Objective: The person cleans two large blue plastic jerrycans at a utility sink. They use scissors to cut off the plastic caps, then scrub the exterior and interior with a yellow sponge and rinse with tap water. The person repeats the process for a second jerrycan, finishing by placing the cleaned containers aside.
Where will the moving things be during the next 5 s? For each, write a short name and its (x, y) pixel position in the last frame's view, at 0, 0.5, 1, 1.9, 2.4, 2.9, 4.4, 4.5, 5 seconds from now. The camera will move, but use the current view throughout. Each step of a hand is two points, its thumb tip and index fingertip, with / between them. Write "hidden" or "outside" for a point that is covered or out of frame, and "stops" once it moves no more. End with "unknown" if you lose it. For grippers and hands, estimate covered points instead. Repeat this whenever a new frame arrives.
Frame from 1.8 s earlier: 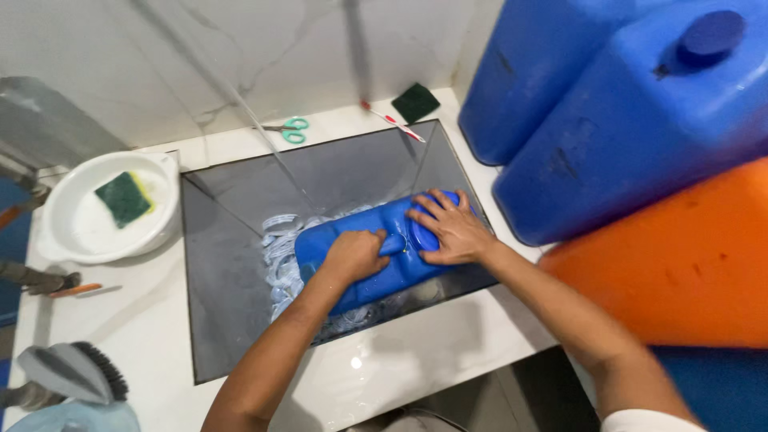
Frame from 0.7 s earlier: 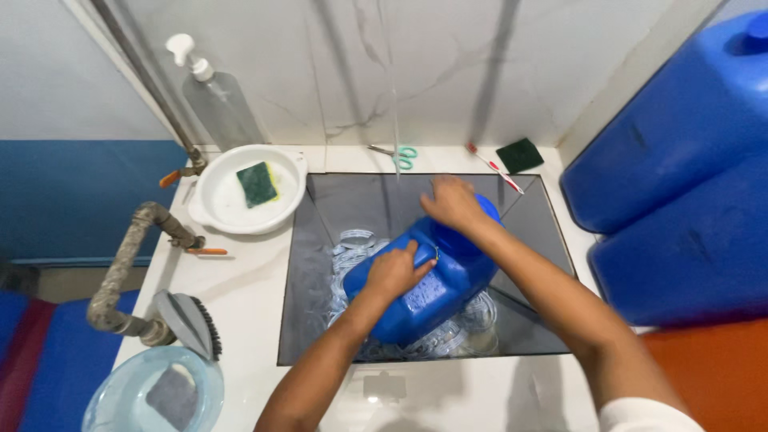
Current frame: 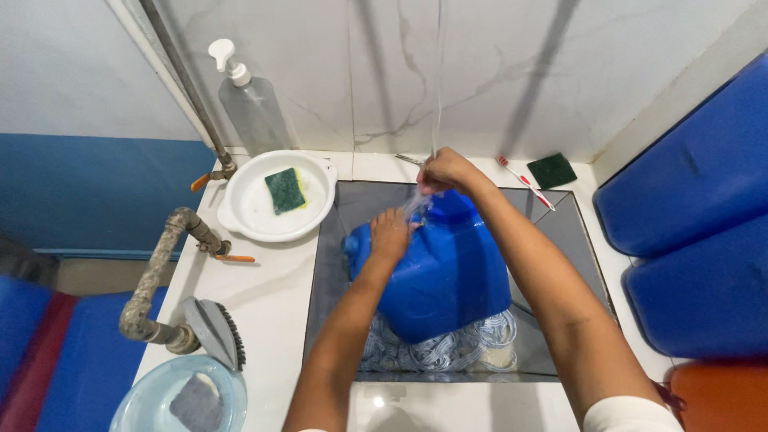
blue jerrycan with blue lid: (432, 269) (439, 273) (453, 286) (436, 243) outside outside outside stops
large red lid: hidden hidden hidden outside outside outside outside outside (81, 313)
white plastic seal ring: hidden hidden hidden hidden hidden outside outside outside (17, 399)
left hand: (415, 226)/(401, 212) (362, 206)/(360, 209) (248, 184)/(232, 183) (353, 317)/(341, 302) unknown
right hand: (424, 174)/(420, 180) (422, 235)/(436, 236) (443, 256)/(453, 255) (557, 224)/(549, 225) (297, 271)/(292, 265) outside outside outside outside

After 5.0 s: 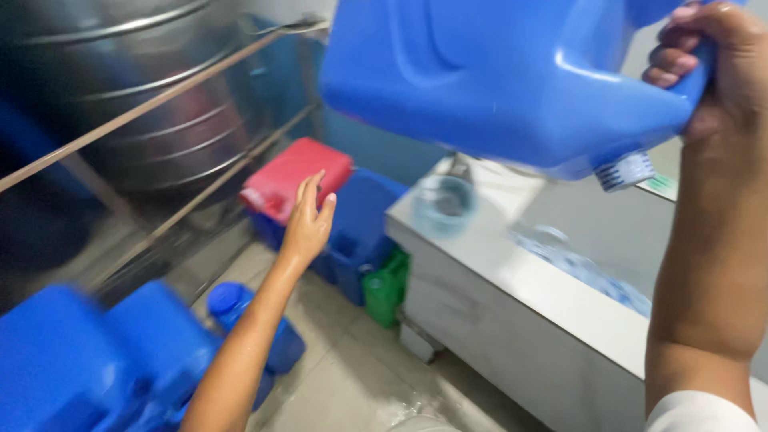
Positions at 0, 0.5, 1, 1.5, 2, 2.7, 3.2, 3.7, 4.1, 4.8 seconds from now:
light blue wide-mouth jerrycan: (504, 78) outside (742, 283) (708, 308) (714, 287) (741, 293) (715, 300) stops
large red lid: (533, 107) outside outside outside stops
small blue cap: (624, 170) (720, 258) (755, 251) hidden hidden (703, 256) (672, 247) (601, 212) (594, 197) (623, 208)
green-handled scissors: (663, 181) (663, 181) (663, 181) (663, 181) (634, 185) (678, 198) (737, 240) (626, 233) (609, 219) (644, 206)
white plastic seal ring: (516, 116) outside outside outside stops
small plastic cap seal: (624, 173) (682, 262) (688, 266) hidden hidden (660, 282) (642, 266) (584, 223) (575, 210) (608, 220)
left hand: (332, 196)/(322, 173) (650, 238)/(657, 218) (679, 276)/(695, 250) (650, 282)/(627, 273) (655, 297)/(634, 275) (660, 292)/(659, 276) (655, 259)/(625, 269) (587, 231)/(586, 226) (585, 224)/(584, 219) (606, 232)/(607, 221)
right hand: (683, 28)/(696, 41) outside (735, 262)/(734, 274) (714, 314)/(704, 342) (636, 197)/(637, 194) (671, 216)/(665, 219) (706, 248)/(695, 266) (626, 243)/(605, 261) (612, 228)/(596, 245) (629, 225)/(643, 216)

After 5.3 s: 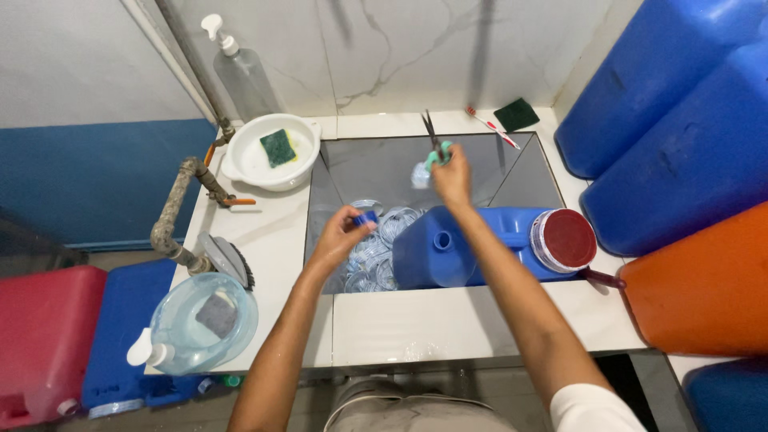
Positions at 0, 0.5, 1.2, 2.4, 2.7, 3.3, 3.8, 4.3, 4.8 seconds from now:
light blue wide-mouth jerrycan: (480, 246) (480, 246) (395, 252) (402, 258) stops
large red lid: (566, 239) (566, 239) (414, 238) (408, 225) (384, 197) (394, 194) (379, 207) (364, 189) (303, 146)
small blue cap: (366, 218) (323, 228) (268, 240) stops
green-handled scissors: (436, 144) (572, 186) (425, 166) (405, 173) (428, 204) (418, 205) (370, 179) (360, 151) (446, 138)
white plastic seal ring: (539, 242) (539, 242) (427, 265) (416, 254) (368, 176) (370, 174) (361, 179) (357, 175) (416, 174)
left hand: (368, 226)/(359, 224) (288, 237)/(277, 232) (407, 246)/(387, 232) (391, 218)/(382, 228) (378, 191)/(367, 183) (383, 184)/(376, 171) (375, 188)/(366, 172) (362, 173)/(357, 164) (316, 168)/(304, 153)
right hand: (435, 160)/(444, 154) (557, 184)/(563, 190) (418, 173)/(410, 176) (398, 171)/(389, 183) (424, 196)/(425, 215) (415, 200)/(417, 226) (387, 183)/(383, 166) (368, 156)/(368, 142) (453, 141)/(456, 136)

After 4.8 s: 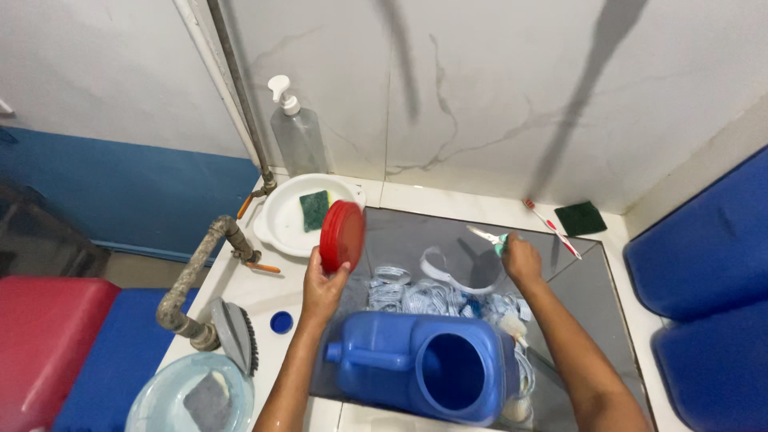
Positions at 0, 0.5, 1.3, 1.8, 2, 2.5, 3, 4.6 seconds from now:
light blue wide-mouth jerrycan: (420, 366) (420, 366) (420, 366) (420, 366) (420, 366) (420, 366) (436, 349) (403, 305)
large red lid: (342, 236) (367, 293) (376, 268) (422, 273) (372, 267) (283, 298) stops
green-handled scissors: (493, 240) (426, 202) (434, 206) stops
yellow and green sponge: (314, 210) (314, 210) (371, 249) (371, 256) (377, 249) (307, 223) (450, 247) (421, 355)
left hand: (351, 266)/(341, 247) (353, 279)/(355, 271) (350, 260)/(374, 253) (376, 261)/(399, 257) (354, 257)/(370, 250) (307, 317)/(305, 307) (416, 354)/(402, 337) (363, 284)/(349, 291)
right hand: (501, 247)/(506, 242) (433, 206)/(434, 204) (370, 256)/(362, 230) (391, 255)/(394, 254) (381, 241)/(383, 240) (306, 241)/(304, 215) (437, 242)/(433, 247) (413, 371)/(409, 349)

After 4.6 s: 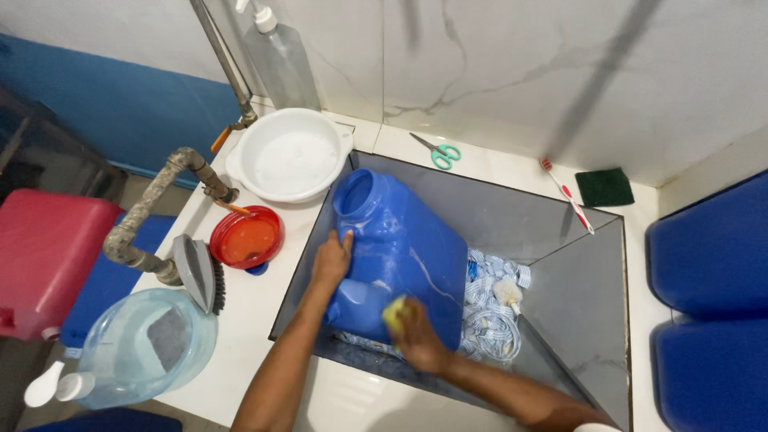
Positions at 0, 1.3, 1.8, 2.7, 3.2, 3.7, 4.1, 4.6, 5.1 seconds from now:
light blue wide-mouth jerrycan: (396, 258) (390, 264) (433, 275) (432, 287) (437, 288) (416, 281) (413, 280) (442, 302) (466, 355)
yellow and green sponge: (396, 314) (462, 231) (481, 209) (466, 225) (516, 217) (512, 271) (437, 208) (509, 304) (535, 414)
left hand: (349, 232)/(336, 238) (341, 234)/(328, 243) (407, 261)/(396, 262) (437, 241)/(424, 219) (432, 264)/(429, 237) (398, 230)/(388, 218) (395, 217)/(379, 207) (426, 258)/(410, 240) (455, 354)/(451, 332)
right hand: (388, 328)/(387, 306) (442, 237)/(450, 229) (479, 204)/(467, 204) (460, 212)/(462, 203) (493, 216)/(481, 216) (481, 268)/(486, 257) (422, 235)/(419, 211) (482, 292)/(473, 264) (518, 306)/(496, 317)

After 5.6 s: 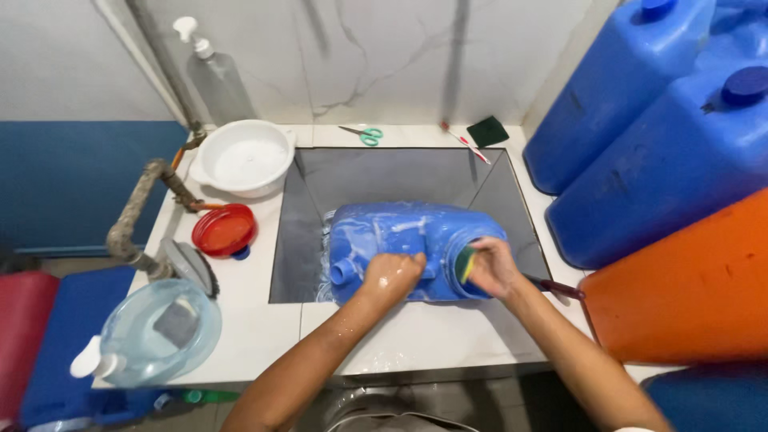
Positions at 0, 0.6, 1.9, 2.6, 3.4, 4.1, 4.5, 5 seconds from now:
light blue wide-mouth jerrycan: (414, 250) (424, 244) (395, 234) (365, 213) (379, 211) (364, 228) (374, 213) (402, 198)
yellow and green sponge: (466, 263) hidden hidden (246, 157) stops
left hand: (411, 263)/(410, 262) (404, 307)/(403, 309) (388, 235)/(385, 230) (350, 192)/(344, 192) (201, 136)/(188, 141) (344, 199)/(328, 201) (360, 181)/(346, 176) (397, 150)/(394, 169)
right hand: (469, 241)/(449, 244) (399, 252)/(382, 255) (450, 238)/(447, 236) (338, 162)/(358, 163) (382, 174)/(396, 178) (371, 138)/(367, 141) (365, 130)/(364, 135) (371, 130)/(370, 135)

